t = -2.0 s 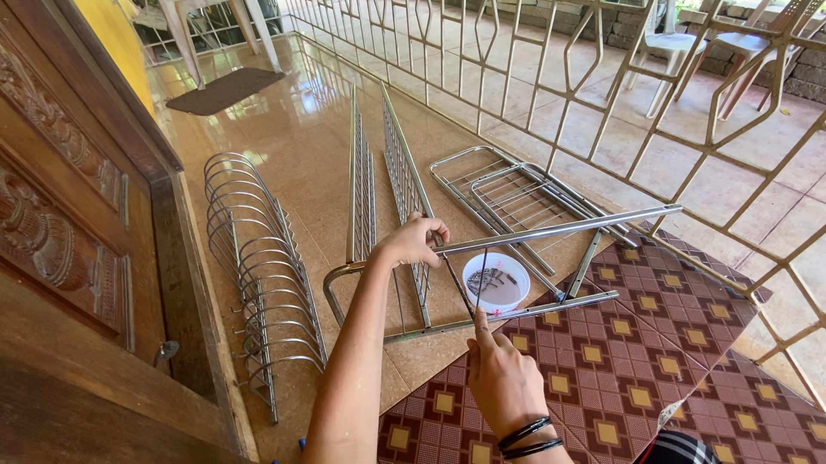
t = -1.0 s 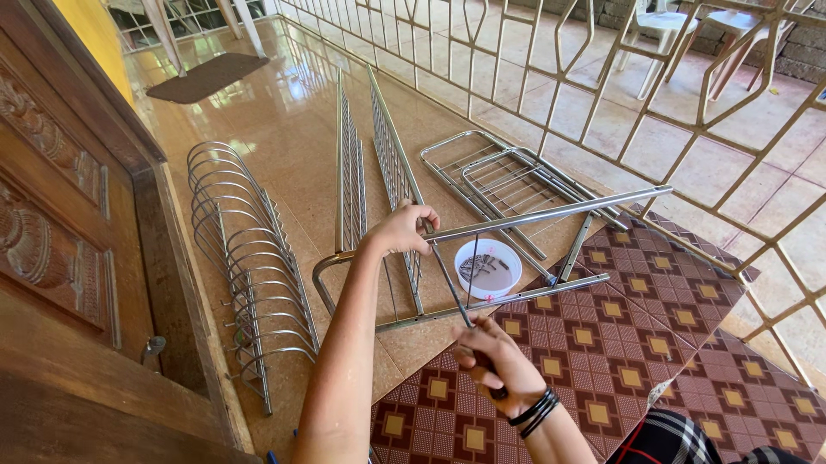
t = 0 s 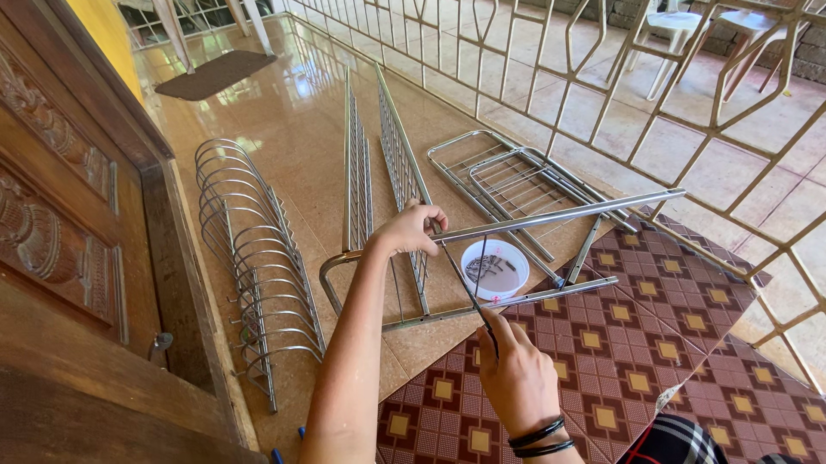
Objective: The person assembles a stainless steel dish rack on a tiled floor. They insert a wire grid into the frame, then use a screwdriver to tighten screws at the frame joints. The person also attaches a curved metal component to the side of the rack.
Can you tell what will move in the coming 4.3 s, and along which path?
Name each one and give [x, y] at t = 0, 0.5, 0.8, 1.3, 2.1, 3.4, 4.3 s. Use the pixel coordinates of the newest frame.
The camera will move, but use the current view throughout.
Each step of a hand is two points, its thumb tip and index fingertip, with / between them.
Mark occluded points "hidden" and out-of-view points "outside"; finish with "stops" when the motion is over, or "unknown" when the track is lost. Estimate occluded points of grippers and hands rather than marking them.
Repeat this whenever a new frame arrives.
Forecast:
right hand: [484, 330]/[488, 310] [485, 320]/[483, 311] [476, 342]/[497, 318] [476, 335]/[495, 317] [484, 336]/[503, 330] [493, 332]/[502, 333] [486, 338]/[495, 321]

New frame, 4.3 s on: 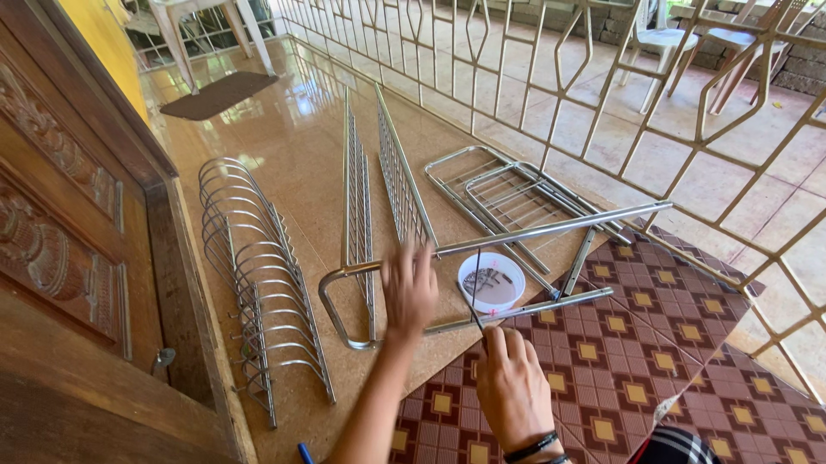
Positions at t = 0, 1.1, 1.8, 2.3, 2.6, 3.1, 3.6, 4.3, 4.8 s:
dark-handled screwdriver: [476, 318] [487, 348] [497, 344] [497, 344] [503, 351] [522, 340] [532, 323] [519, 327] [513, 328]
steel dish rack frame with wire shelves: [447, 250] [452, 251] [454, 262] [454, 261] [454, 262] [469, 256] [459, 256] stops
left hand: [425, 263]/[426, 246] [429, 238]/[437, 242] [433, 254]/[437, 252] [432, 251]/[438, 251] [429, 254]/[434, 248] [461, 275]/[442, 259] [450, 272]/[432, 253] [460, 277]/[464, 285] [454, 278]/[459, 280]
right hand: [483, 350]/[492, 333] [499, 357]/[514, 326] [504, 346]/[523, 311] [507, 347]/[521, 313] [516, 356]/[522, 342] [534, 358]/[539, 350] [553, 355]/[548, 325] [546, 362]/[535, 330] [543, 372]/[530, 330]

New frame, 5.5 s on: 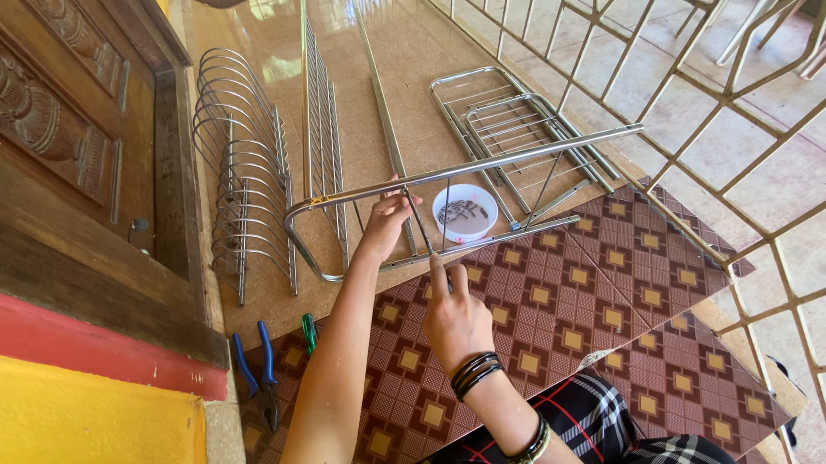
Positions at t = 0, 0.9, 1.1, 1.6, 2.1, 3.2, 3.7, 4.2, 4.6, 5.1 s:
dark-handled screwdriver: [430, 249] [442, 254] [436, 256] [437, 255] [435, 255] [448, 253] [443, 256] [441, 252] stops
left hand: [412, 204]/[416, 206] [422, 206]/[424, 189] [418, 206]/[423, 200] [422, 205]/[425, 200] [419, 203]/[425, 198] [424, 205]/[427, 209] [421, 202]/[424, 207] [418, 202]/[425, 196] [421, 202]/[427, 209] [414, 201]/[422, 201]
right hand: [448, 303]/[443, 255] [444, 282]/[457, 266] [443, 270]/[448, 269] [441, 271]/[447, 261] [442, 267]/[437, 271] [452, 275]/[468, 275] [435, 278]/[459, 273] [461, 261]/[459, 269] [446, 271]/[451, 279] [444, 272]/[452, 277]

